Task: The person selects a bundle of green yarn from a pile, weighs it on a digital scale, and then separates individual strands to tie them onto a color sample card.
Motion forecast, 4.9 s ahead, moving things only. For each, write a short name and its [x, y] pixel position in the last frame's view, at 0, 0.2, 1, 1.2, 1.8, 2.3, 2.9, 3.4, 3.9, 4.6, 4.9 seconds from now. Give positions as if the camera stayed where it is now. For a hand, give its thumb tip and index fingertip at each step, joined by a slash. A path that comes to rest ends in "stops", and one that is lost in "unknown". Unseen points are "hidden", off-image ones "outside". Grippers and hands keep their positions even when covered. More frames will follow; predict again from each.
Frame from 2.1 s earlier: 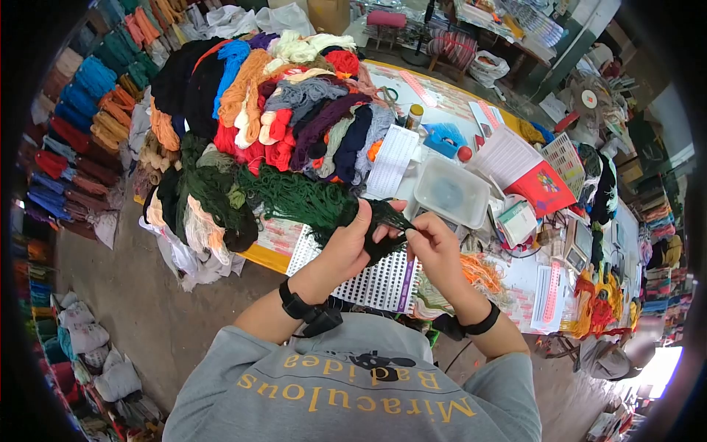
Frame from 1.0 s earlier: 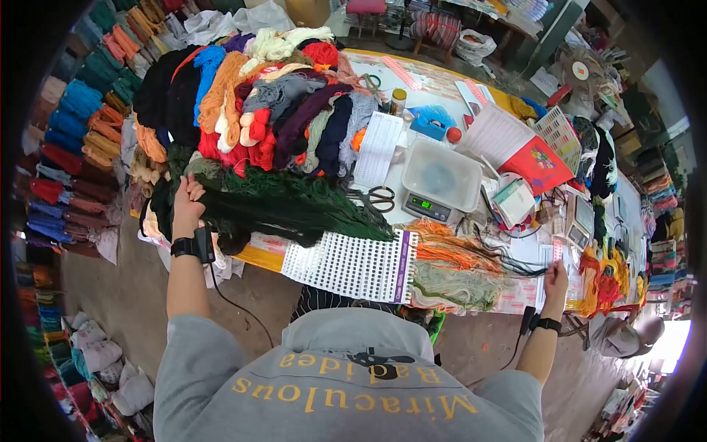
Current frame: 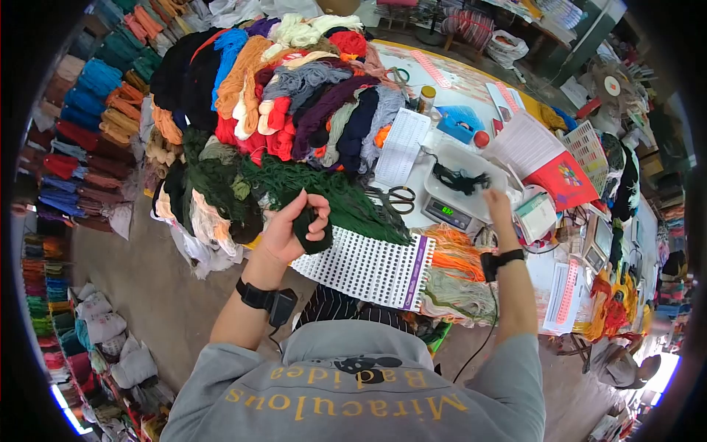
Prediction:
dark green yarn bundle: [313, 232] [320, 234] [349, 233] [340, 227] [333, 224] [349, 236] [342, 234] [317, 212] [240, 196] [311, 229] [312, 233]
small bunch of dark green strands: [461, 180] [458, 184] [466, 187] [466, 187] [459, 186] [435, 220] [428, 218] [475, 228] [498, 297] [522, 195] [464, 192]
left hand: [301, 192]/[321, 202] [307, 200]/[330, 217] [395, 234]/[413, 242] [364, 214]/[386, 226] [367, 220]/[384, 234] [429, 241]/[425, 250] [417, 239]/[416, 245] [257, 155]/[275, 145] [172, 153]/[181, 141] [283, 188]/[294, 198] [289, 199]/[305, 208]
right hand: [486, 195]/[488, 194] [469, 224]/[473, 222] [397, 257]/[397, 256] [416, 243]/[417, 238] [455, 219]/[454, 221] [440, 256]/[428, 264] [436, 253]/[422, 258] [548, 260]/[544, 259] [571, 290]/[566, 288] [637, 190]/[627, 182] [488, 194]/[490, 194]

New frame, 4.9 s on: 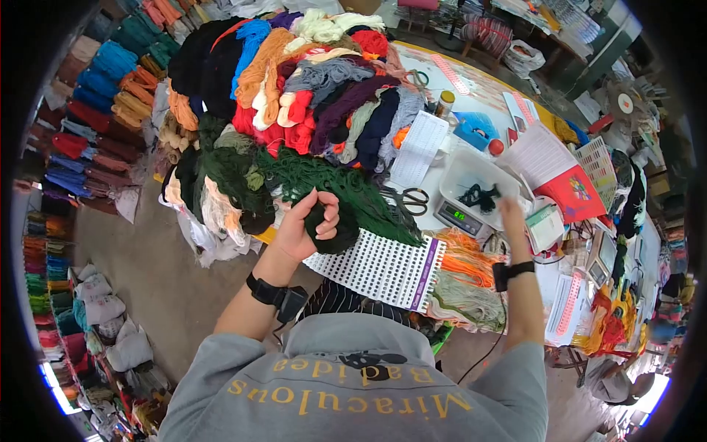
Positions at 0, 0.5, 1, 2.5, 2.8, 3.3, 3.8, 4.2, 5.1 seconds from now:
dark green yarn bundle: [335, 227] [342, 238] [360, 241] [351, 229] [369, 244] [363, 243] [356, 242] [361, 237] [285, 203]
small bunch of dark green strands: [479, 198] [482, 202] [482, 202] [477, 195] [417, 226] [413, 231] [409, 236] [469, 244] [505, 294]
left hand: [313, 191]/[330, 202] [329, 200]/[345, 219] [355, 200]/[371, 222] [369, 206]/[402, 210] [377, 205]/[418, 210] [404, 228]/[435, 236] [381, 210]/[417, 219] [324, 190]/[327, 207] [221, 150]/[235, 140]
right hand: [502, 202]/[504, 201] [475, 261]/[477, 256] [470, 278]/[472, 273] [465, 207]/[463, 214] [410, 287]/[414, 294] [408, 261]/[411, 251] [420, 250]/[420, 247] [532, 251]/[524, 250] [577, 300]/[571, 301]

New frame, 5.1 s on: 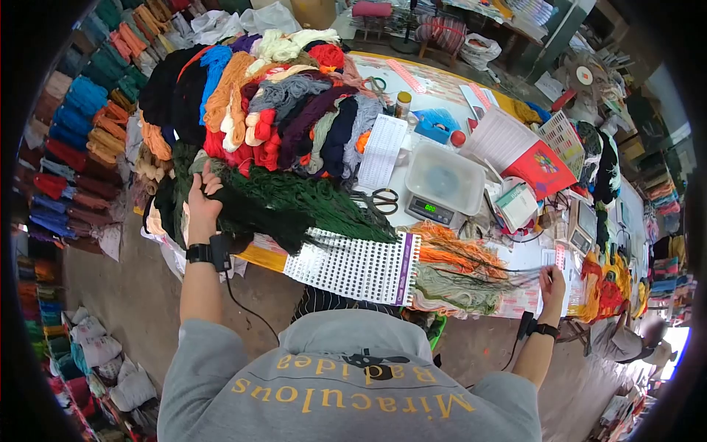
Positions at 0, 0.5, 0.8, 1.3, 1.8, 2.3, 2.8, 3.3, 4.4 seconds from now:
dark green yarn bundle: [260, 215] [297, 224] [301, 226] [313, 241] [346, 234] [340, 235] [341, 234] [324, 231] [347, 234]
small bunch of dark green strands: [486, 274] [521, 178] [473, 177] [446, 188] [446, 188] [446, 188] [446, 188] [446, 188] [424, 191]
left hand: [196, 172]/[207, 161] [256, 171]/[270, 177] [270, 188]/[287, 195] [299, 209]/[321, 225] [385, 231]/[406, 236] [372, 225]/[395, 235] [369, 221]/[391, 232] [352, 221]/[360, 249] [345, 197]/[382, 203]
right hand: [560, 267]/[554, 269] [630, 174]/[619, 167] [527, 151]/[523, 155] [452, 217]/[456, 215] [385, 256]/[384, 252] [393, 249]/[389, 249] [397, 243]/[393, 246] [414, 242]/[412, 235] [409, 214]/[409, 227]

